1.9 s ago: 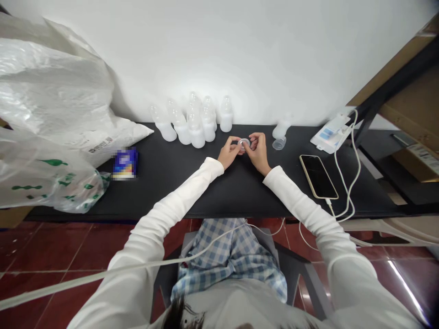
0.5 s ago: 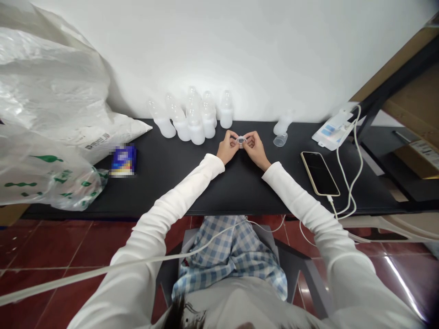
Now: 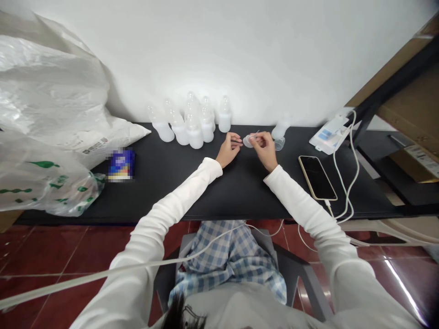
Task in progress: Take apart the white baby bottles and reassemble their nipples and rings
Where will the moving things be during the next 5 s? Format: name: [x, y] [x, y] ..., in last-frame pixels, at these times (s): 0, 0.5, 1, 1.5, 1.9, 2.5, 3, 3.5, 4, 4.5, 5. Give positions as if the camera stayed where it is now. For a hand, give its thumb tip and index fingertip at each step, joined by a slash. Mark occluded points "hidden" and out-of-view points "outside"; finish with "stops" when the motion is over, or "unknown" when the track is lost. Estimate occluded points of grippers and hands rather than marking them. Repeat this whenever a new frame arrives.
white baby bottle body: [281, 127] [283, 122] [239, 148] [230, 152] [219, 159] [230, 153] [233, 154] [233, 155] [234, 150] [220, 148] [229, 157]
translucent screw ring: [248, 141] [291, 126] [250, 144] [241, 151] [238, 153] [242, 150] [245, 154] [245, 153] [246, 151] [232, 146] [242, 155]
clear bottle nipple: [253, 137] [296, 126] [257, 142] [248, 150] [244, 152] [249, 149] [250, 151] [250, 152] [245, 148] [240, 145] hidden
clear bottle cap: [279, 143] [279, 143] [279, 143] [279, 143] [279, 143] [279, 143] [279, 143] [279, 143] [279, 143] [287, 134] [249, 154]
left hand: [239, 147]/[238, 138] [285, 126]/[281, 116] [246, 154]/[241, 141] [232, 161]/[232, 148] [230, 146]/[234, 161] [236, 161]/[232, 146] [236, 158]/[240, 151] [240, 162]/[238, 146] [236, 155]/[241, 148] [227, 153]/[225, 141] [241, 166]/[234, 154]
right hand: [251, 137]/[253, 137] [298, 122]/[297, 123] [255, 140]/[254, 139] [245, 155]/[245, 156] [245, 159]/[241, 159] [241, 159]/[242, 147] [246, 142]/[247, 161] [241, 152]/[242, 148] [247, 141]/[248, 147] [286, 126]/[287, 130] [250, 147]/[245, 151]

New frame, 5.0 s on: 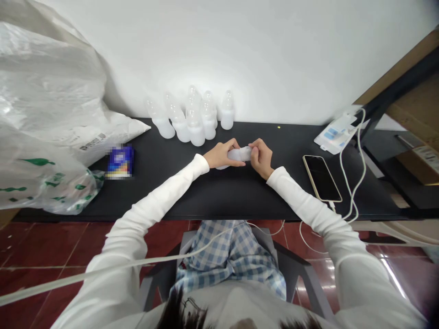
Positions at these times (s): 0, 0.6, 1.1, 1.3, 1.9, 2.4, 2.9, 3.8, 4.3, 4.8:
white baby bottle body: [232, 156] [232, 154] [234, 148] [229, 141] [224, 129] [221, 131] [221, 132] [233, 139] [235, 148] [228, 148]
translucent screw ring: [245, 154] [246, 153] [244, 145] [227, 127] [226, 116] [221, 118] [221, 120] [245, 137] [249, 144] [244, 143]
clear bottle nipple: hidden hidden [251, 145] [227, 119] [227, 104] [221, 110] [221, 111] [252, 137] [252, 139] [252, 141]
clear bottle cap: [252, 153] [252, 153] [252, 145] [227, 117] [227, 102] [221, 110] [221, 110] [252, 137] [257, 144] [253, 141]
left hand: [244, 165]/[236, 153] [245, 166]/[242, 151] [242, 152]/[236, 139] [236, 140]/[224, 133] [228, 141]/[218, 130] [234, 154]/[235, 154] [229, 142]/[224, 134] [237, 144]/[239, 131] [245, 154]/[237, 143] [226, 134]/[229, 142]
right hand: [253, 146]/[248, 150] [249, 147]/[246, 149] [259, 131]/[249, 138] [249, 138]/[247, 143] [244, 147]/[243, 147] [244, 146]/[243, 147] [243, 147]/[243, 147] [252, 124]/[241, 133] [258, 126]/[254, 143] [255, 134]/[253, 121]

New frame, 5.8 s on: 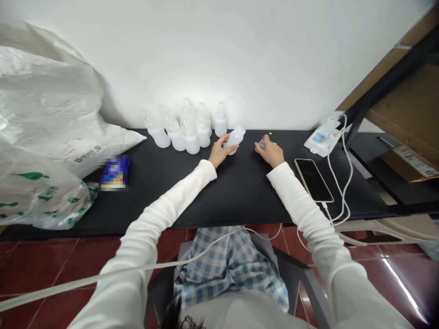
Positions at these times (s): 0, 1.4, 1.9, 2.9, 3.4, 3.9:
white baby bottle body: [235, 139] [247, 127] stops
translucent screw ring: [261, 145] [238, 150] [234, 146] [232, 153] [228, 159] [220, 154]
clear bottle nipple: hidden [244, 150] [239, 144] [235, 152] [232, 158] [245, 146]
clear bottle cap: [263, 143] [246, 150] [267, 145] stops
left hand: [237, 145]/[232, 135] [238, 141]/[233, 152] [232, 135]/[229, 146] [230, 142]/[233, 151] [233, 146]/[231, 156] [229, 141]/[221, 148]
right hand: [255, 144]/[260, 141] [240, 150]/[242, 149] [266, 139]/[269, 137] [236, 155]/[237, 155] [237, 162]/[230, 161] [245, 150]/[242, 150]

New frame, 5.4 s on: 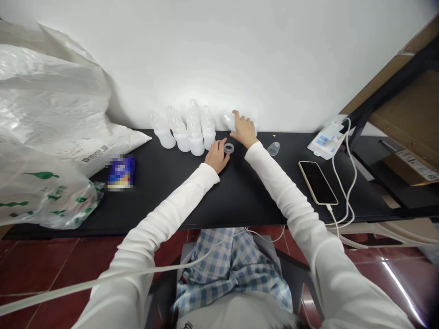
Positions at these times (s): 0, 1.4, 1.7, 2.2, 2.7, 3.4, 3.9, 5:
white baby bottle body: [234, 122] [226, 150] [228, 140] [241, 130] [251, 128] stops
translucent screw ring: hidden [262, 151] [269, 149] [260, 161] [260, 160] [259, 162] [259, 162] [243, 149]
clear bottle nipple: hidden [269, 153] [276, 148] hidden hidden hidden hidden [250, 150]
clear bottle cap: hidden [271, 153] [277, 148] [264, 159] [264, 158] [265, 159] [264, 159] [252, 149]
left hand: [228, 152]/[226, 140] [210, 138]/[218, 152] [221, 142]/[219, 145] [243, 141]/[236, 128] [245, 140]/[243, 127] [248, 148]/[246, 146] [247, 149]/[245, 146] [242, 148]/[236, 156]
right hand: [231, 130]/[234, 113] [263, 160]/[262, 163] [268, 148]/[268, 142] [255, 161]/[257, 157] [256, 160]/[258, 155] [257, 159]/[259, 156] [255, 160]/[258, 157] [249, 141]/[244, 142]

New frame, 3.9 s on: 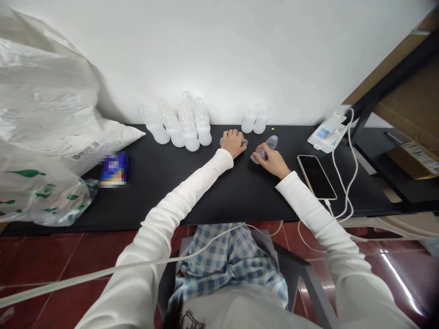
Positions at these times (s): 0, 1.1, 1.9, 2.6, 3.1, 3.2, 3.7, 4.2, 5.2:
translucent screw ring: [257, 156] [239, 143] [226, 149] [228, 143] [225, 152] [221, 150] [220, 154] stops
clear bottle nipple: hidden [246, 144] [233, 151] [236, 143] [231, 153] [233, 152] [253, 149] [252, 149] hidden
clear bottle cap: [261, 154] [248, 144] [257, 138] [264, 134] stops
white baby bottle body: [191, 140] [191, 140] [191, 140] [191, 140] [191, 140] [191, 140] [191, 140] [189, 136] [228, 155]
translucent screw ring: [189, 127] [189, 127] [189, 127] [189, 127] [189, 127] [189, 127] [189, 127] [187, 124] [244, 152]
clear bottle nipple: [187, 119] [187, 119] [187, 119] [187, 119] [187, 119] [187, 119] [187, 119] [186, 116] [251, 151]
clear bottle cap: [187, 117] [187, 117] [187, 117] [187, 117] [187, 117] [187, 117] [187, 117] [186, 114] [253, 151]
left hand: [244, 143]/[242, 140] [239, 142]/[233, 151] [228, 135]/[221, 150] [228, 143]/[223, 148] [225, 139]/[228, 151] [221, 137]/[223, 151] [224, 156]/[219, 152] [203, 139]/[180, 132] [231, 161]/[229, 149]
right hand: [253, 154]/[256, 152] [245, 135]/[241, 136] [262, 144]/[254, 138] [239, 143]/[240, 135] [231, 157]/[228, 159] [236, 155]/[232, 154] [252, 146]/[251, 141] [252, 144]/[248, 144] [250, 140]/[249, 152]

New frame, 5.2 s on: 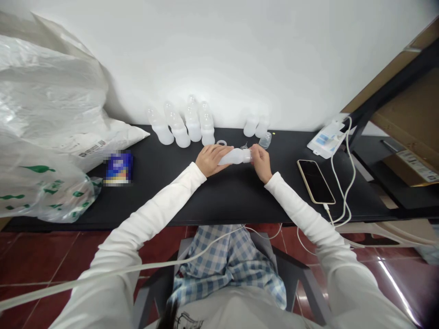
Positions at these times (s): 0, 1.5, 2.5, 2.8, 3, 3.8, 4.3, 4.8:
white baby bottle body: [230, 157] [245, 124] [251, 128] stops
translucent screw ring: [246, 155] [271, 140] [263, 146] [251, 153] [247, 155] [220, 144] [229, 146] [217, 151]
clear bottle nipple: [253, 154] [278, 141] [271, 146] [259, 152] [254, 155] [226, 141] [236, 146] [230, 157]
clear bottle cap: [254, 154] [280, 141] [273, 146] [261, 152] [257, 156] [273, 133] [270, 135] [270, 135]
left hand: [233, 164]/[231, 152] [248, 132]/[242, 119] [264, 153]/[262, 150] [254, 150]/[243, 159] [246, 145]/[239, 157] [216, 137]/[216, 148] [230, 151]/[226, 151] [213, 139]/[220, 149]
right hand: [252, 144]/[250, 155] [272, 140]/[276, 134] [269, 138]/[270, 147] [258, 145]/[258, 152] [244, 155]/[250, 154] [269, 130]/[271, 124] [235, 151]/[233, 142] [234, 159]/[229, 159]

